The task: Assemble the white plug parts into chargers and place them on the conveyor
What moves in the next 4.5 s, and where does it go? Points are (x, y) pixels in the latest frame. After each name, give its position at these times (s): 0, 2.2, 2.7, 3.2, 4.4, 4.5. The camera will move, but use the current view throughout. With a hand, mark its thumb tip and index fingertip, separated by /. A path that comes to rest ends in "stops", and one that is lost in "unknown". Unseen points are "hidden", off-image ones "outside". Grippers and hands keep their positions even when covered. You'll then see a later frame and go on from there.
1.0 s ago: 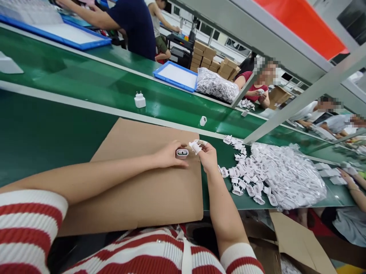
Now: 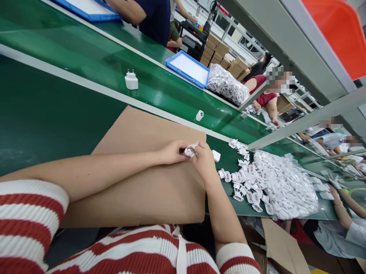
white charger housing: (188, 152) (161, 98) stops
white two-pin plug cap: (192, 149) (161, 93) stops
white charger housing: (200, 115) hidden hidden hidden (181, 153) (182, 153)
white two-pin plug cap: hidden hidden hidden (212, 159) (186, 153) (185, 152)
right hand: (195, 155)/(188, 154) (226, 152)/(227, 151) (203, 160)/(210, 157) (194, 155)/(198, 149) (189, 153)/(188, 150) (189, 154)/(185, 151)

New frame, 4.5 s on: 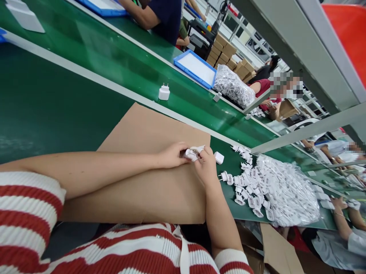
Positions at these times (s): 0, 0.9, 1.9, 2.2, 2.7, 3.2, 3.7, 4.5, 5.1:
white charger housing: (189, 154) (185, 152) (215, 171) (219, 175) (211, 122) (140, 73) stops
white two-pin plug cap: (193, 154) (189, 152) (206, 161) (207, 164) (204, 113) (138, 64) stops
white charger housing: (219, 158) (219, 158) (219, 158) (219, 158) (219, 158) (219, 158) (224, 166) (199, 157) (191, 150)
white two-pin plug cap: hidden hidden hidden hidden (226, 170) (226, 173) (230, 176) (225, 164) (198, 150)
left hand: (193, 160)/(189, 156) (193, 160)/(189, 156) (187, 160)/(184, 155) (190, 161)/(187, 155) (194, 112)/(188, 108) (211, 129)/(208, 115) (220, 167)/(220, 161) (197, 160)/(193, 152) (195, 157)/(192, 151)
right hand: (194, 154)/(190, 152) (197, 157)/(190, 155) (189, 158)/(190, 153) (197, 171)/(207, 157) (227, 180)/(229, 170) (223, 177)/(228, 168) (226, 179)/(227, 170) (218, 160)/(219, 155) (199, 151)/(198, 145)

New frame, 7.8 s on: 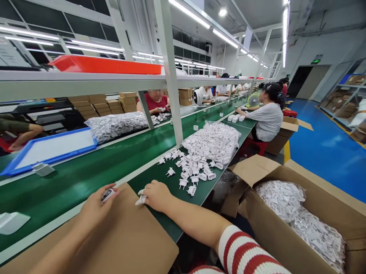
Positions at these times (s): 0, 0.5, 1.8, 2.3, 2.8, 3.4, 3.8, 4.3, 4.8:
white charger housing: (108, 195) (107, 219) (58, 245) (64, 239) (97, 199) (81, 172) (64, 176) (25, 187) (25, 187)
white two-pin plug cap: (141, 199) (119, 207) (11, 265) (18, 252) (85, 199) (74, 169) (57, 174) (16, 184) (16, 184)
left hand: (120, 190)/(118, 186) (125, 216)/(121, 210) (119, 218)/(120, 214) (119, 219)/(121, 213) (115, 198)/(111, 196) (101, 175)/(81, 177) (100, 171)/(97, 174) (100, 171)/(98, 175) (104, 170)/(101, 175)
right hand: (142, 200)/(142, 196) (144, 198)/(142, 196) (125, 209)/(117, 214) (123, 214)/(114, 214) (126, 197)/(127, 187) (128, 198)/(129, 189) (141, 183)/(144, 173) (161, 179)/(161, 172) (156, 181)/(159, 174)

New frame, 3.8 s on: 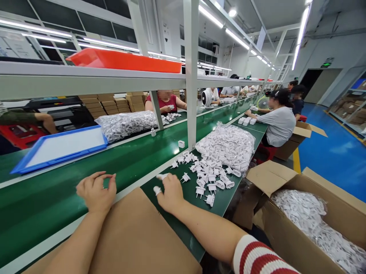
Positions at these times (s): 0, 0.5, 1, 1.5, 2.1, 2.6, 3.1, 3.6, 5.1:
white charger housing: (86, 191) (51, 214) stops
white two-pin plug cap: (81, 189) (42, 213) (42, 213) (42, 213) (42, 213) (42, 213) (42, 213) (42, 213) hidden
white charger housing: (181, 144) (181, 144) (181, 144) (181, 144) (181, 144) (157, 156) (63, 261) outside (109, 252)
white two-pin plug cap: hidden hidden hidden (163, 188) (152, 204) (151, 204) (143, 201) (127, 222) (129, 228)
left hand: (113, 176)/(109, 179) (114, 175)/(110, 180) (118, 174)/(113, 179) (120, 176)/(116, 179) (127, 170)/(123, 171) (157, 162)/(157, 157) (138, 205)/(135, 203) (141, 227)/(138, 216) (141, 227)/(140, 216)
right hand: (157, 190)/(158, 179) (175, 186)/(175, 177) (171, 187)/(172, 180) (165, 189)/(162, 185) (156, 205)/(151, 200) (155, 206)/(150, 203) (144, 199)/(145, 193) (133, 215)/(135, 204) (134, 225)/(126, 205)

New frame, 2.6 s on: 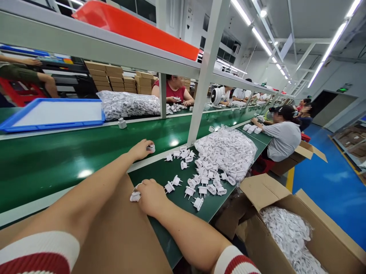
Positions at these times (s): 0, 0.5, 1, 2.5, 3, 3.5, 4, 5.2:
white charger housing: (151, 148) hidden outside (68, 251) (67, 197) (66, 173) (37, 186) (37, 186)
white two-pin plug cap: (136, 196) (126, 193) (103, 214) (103, 220) (79, 190) (62, 168) (27, 182) (27, 182)
left hand: (152, 152)/(153, 146) (121, 194)/(119, 190) (119, 219)/(119, 206) (118, 220)/(121, 206) unknown
right hand: (139, 198)/(136, 193) (129, 189)/(131, 183) (113, 205)/(118, 193) (112, 215)/(108, 192) (124, 194)/(126, 200) (126, 190)/(121, 207) (131, 200)/(125, 199) (122, 213)/(112, 203)

